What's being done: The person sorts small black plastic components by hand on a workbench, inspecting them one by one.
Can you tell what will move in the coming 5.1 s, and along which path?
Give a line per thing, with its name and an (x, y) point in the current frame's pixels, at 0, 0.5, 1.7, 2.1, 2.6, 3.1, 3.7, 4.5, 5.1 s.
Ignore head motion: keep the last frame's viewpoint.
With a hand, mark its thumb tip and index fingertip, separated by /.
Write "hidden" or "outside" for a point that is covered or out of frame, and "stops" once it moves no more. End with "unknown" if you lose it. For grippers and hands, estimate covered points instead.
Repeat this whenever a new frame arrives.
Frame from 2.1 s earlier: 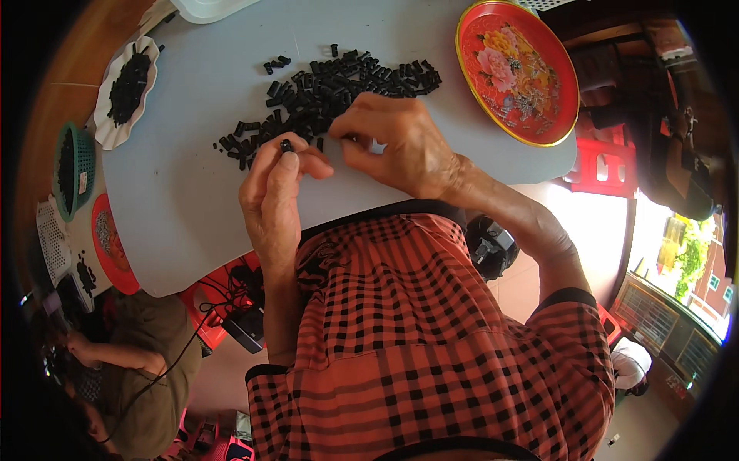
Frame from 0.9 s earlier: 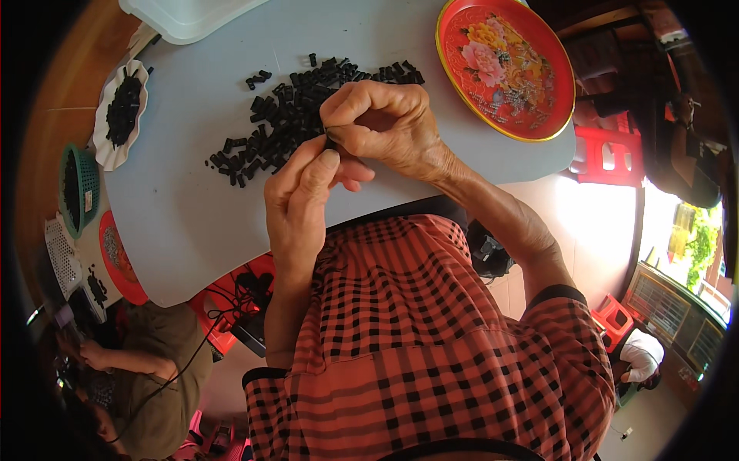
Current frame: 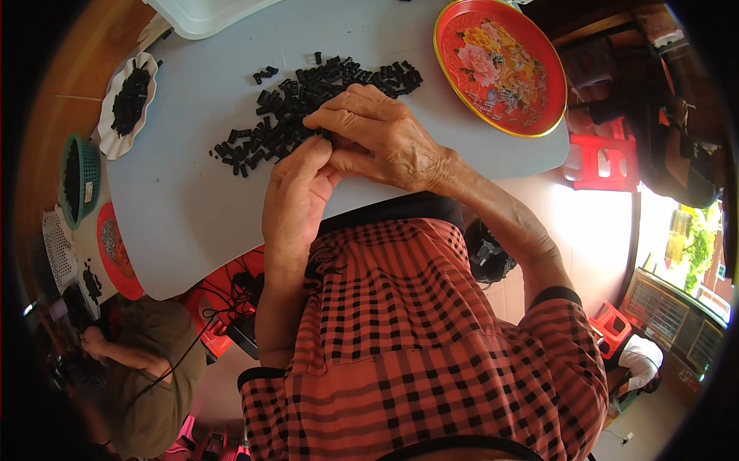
small black plastic component: hidden hidden hidden hidden (304, 110) (341, 124) (309, 115) (375, 136) (378, 141)
left hand: (322, 147)/(347, 142) (327, 121)/(358, 114) (241, 142)/(256, 129) (255, 128)/(258, 114) (298, 118)/(297, 106) (338, 132)/(346, 118) (299, 121)/(321, 116) (379, 144)/(381, 132) (382, 149)/(383, 133)
right hand: (331, 159)/(311, 119) (357, 132)/(342, 100) (300, 70)/(286, 61) (292, 92)/(277, 87) (319, 93)/(312, 93) (327, 44)/(312, 40) (358, 23)/(356, 22) (475, 75)/(472, 67) (467, 83)/(470, 78)

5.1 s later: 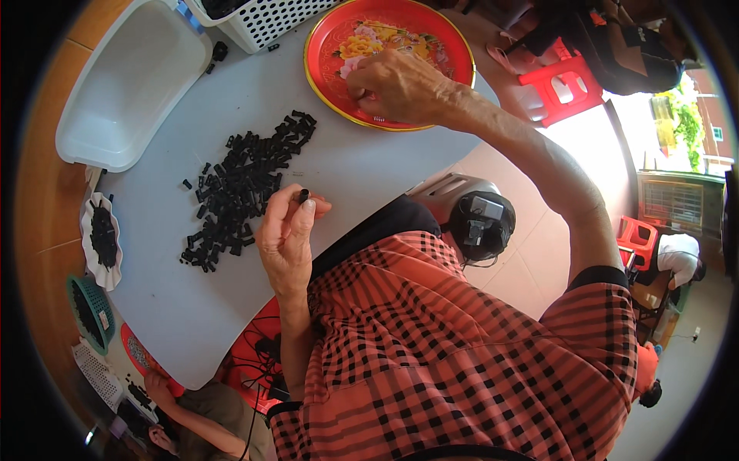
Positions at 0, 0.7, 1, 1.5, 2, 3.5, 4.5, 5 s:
small black plastic component: (303, 196) (305, 197) (305, 195) (307, 196) (289, 181) (230, 213) (260, 192) (251, 187)
left hand: (308, 202)/(304, 186) (309, 203)/(306, 188) (309, 202)/(308, 188) (311, 201)/(310, 189) (289, 189)/(301, 176) (230, 223)/(235, 205) (260, 199)/(273, 187) (251, 199)/(263, 182)
right hand: (365, 97)/(365, 91) (352, 56)/(346, 48) (353, 56)/(345, 51) (358, 51)/(349, 46) (287, 166)/(276, 163) (219, 186)/(212, 184) (261, 194)/(249, 187) (265, 211)/(235, 181)

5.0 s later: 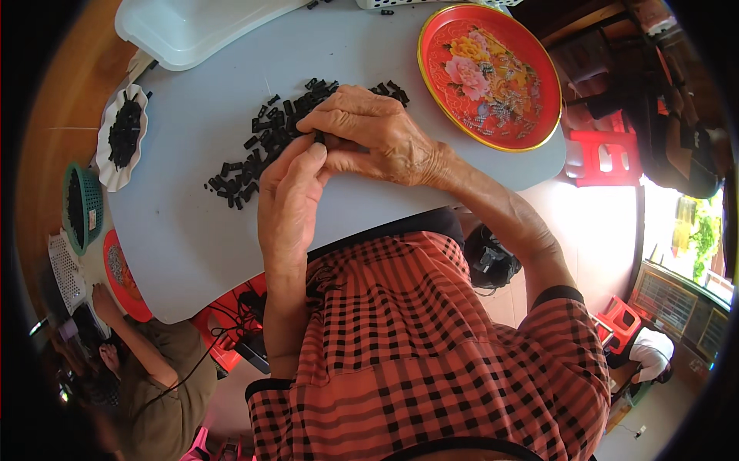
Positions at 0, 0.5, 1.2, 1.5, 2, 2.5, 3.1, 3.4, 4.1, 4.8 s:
small black plastic component: (319, 137) (336, 123) hidden hidden hidden hidden hidden hidden hidden hidden
small black plastic component: hidden hidden hidden hidden hidden (317, 129) (294, 145) (317, 153) (324, 154) (298, 155)
left hand: (314, 149)/(332, 137) (315, 126)/(349, 120) (283, 154)/(306, 144) (279, 161)/(301, 150) (279, 144)/(301, 131) (318, 133)/(331, 128) (291, 151)/(309, 143) (317, 158)/(325, 151) (327, 160)/(335, 152) (293, 162)/(311, 155)
right hand: (323, 166)/(306, 125) (341, 136)/(325, 105) (291, 88)/(284, 83) (302, 96)/(293, 90) (288, 127)/(287, 113) (326, 123)/(322, 117) (374, 147)/(369, 132) (377, 142)/(379, 136) (326, 142)/(324, 141) (282, 82)/(268, 77)

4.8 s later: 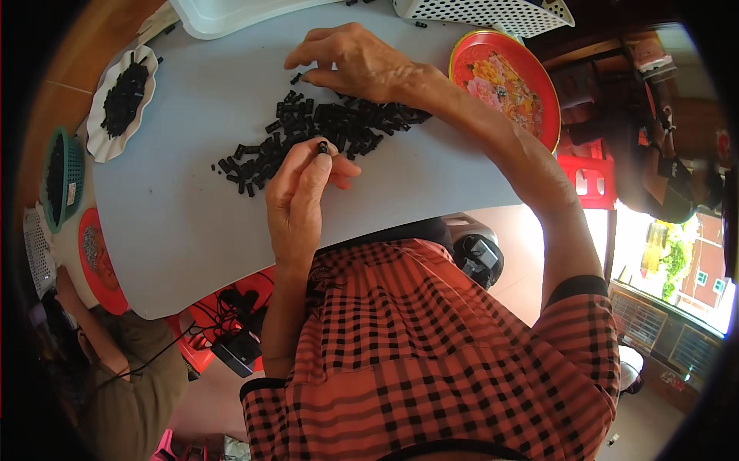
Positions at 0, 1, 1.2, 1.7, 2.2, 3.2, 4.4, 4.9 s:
small black plastic component: (323, 148) (355, 142) (354, 137) (353, 135) (365, 132) (351, 131) hidden outside
left hand: (319, 153)/(335, 149) (358, 147)/(374, 142) (360, 143)/(374, 137) (365, 141)/(367, 131) (366, 139)/(385, 132) (351, 136)/(371, 133) (324, 169)/(346, 164) (303, 179)/(324, 170)
right hand: (310, 72)/(298, 63) (362, 129)/(350, 122) (366, 129)/(360, 123) (376, 126)/(374, 120) (383, 123)/(384, 118) (360, 153)/(358, 111) (287, 119)/(287, 116) (291, 7)/outside

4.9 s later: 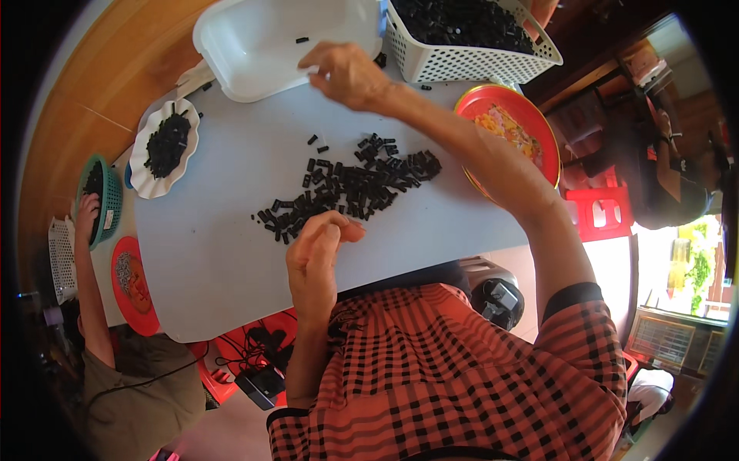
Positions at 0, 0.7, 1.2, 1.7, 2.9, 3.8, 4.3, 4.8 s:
small black plastic component: hidden hidden hidden hidden (412, 208) (407, 192) (392, 179) (346, 205)
left hand: (327, 230)/(345, 223) (284, 184)/(283, 175) (307, 160)/(300, 157) (298, 147)/(302, 142) (408, 212)/(417, 209) (401, 196)/(415, 189) (387, 183)/(402, 177) (341, 211)/(351, 198)
right hand: (310, 79)/(299, 70) (317, 62)/(317, 64) (418, 33)/(411, 21) (392, 98)/(387, 87) (484, 136)/(480, 129) (412, 169)/(404, 167) (395, 167)/(390, 163) (413, 158)/(406, 151)

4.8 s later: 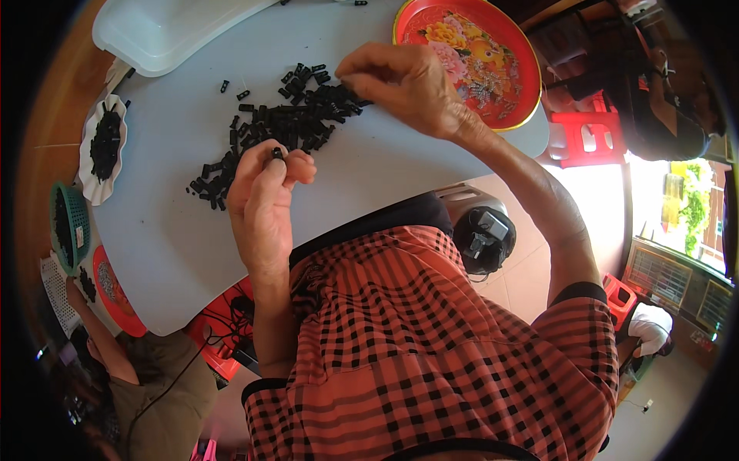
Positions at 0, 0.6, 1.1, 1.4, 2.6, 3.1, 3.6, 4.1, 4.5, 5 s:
small black plastic component: (277, 153) (297, 153) (293, 150) (293, 156) (294, 147) stops
left hand: (273, 162)/(283, 143) (293, 163)/(302, 145) (292, 160)/(299, 143) (288, 167)/(295, 149) (285, 154)/(304, 140) (288, 158)/(308, 145) (286, 156)/(307, 154) (286, 156)/(309, 159) (299, 151)/(311, 146) (301, 154)/(308, 148)
right hand: (354, 81)/(345, 74) (345, 112)/(339, 99) (375, 78)/(366, 67) (412, 49)/(411, 38) (294, 138)/(284, 137) (303, 135)/(290, 131) (306, 134)/(291, 130) (310, 140)/(299, 135) stops

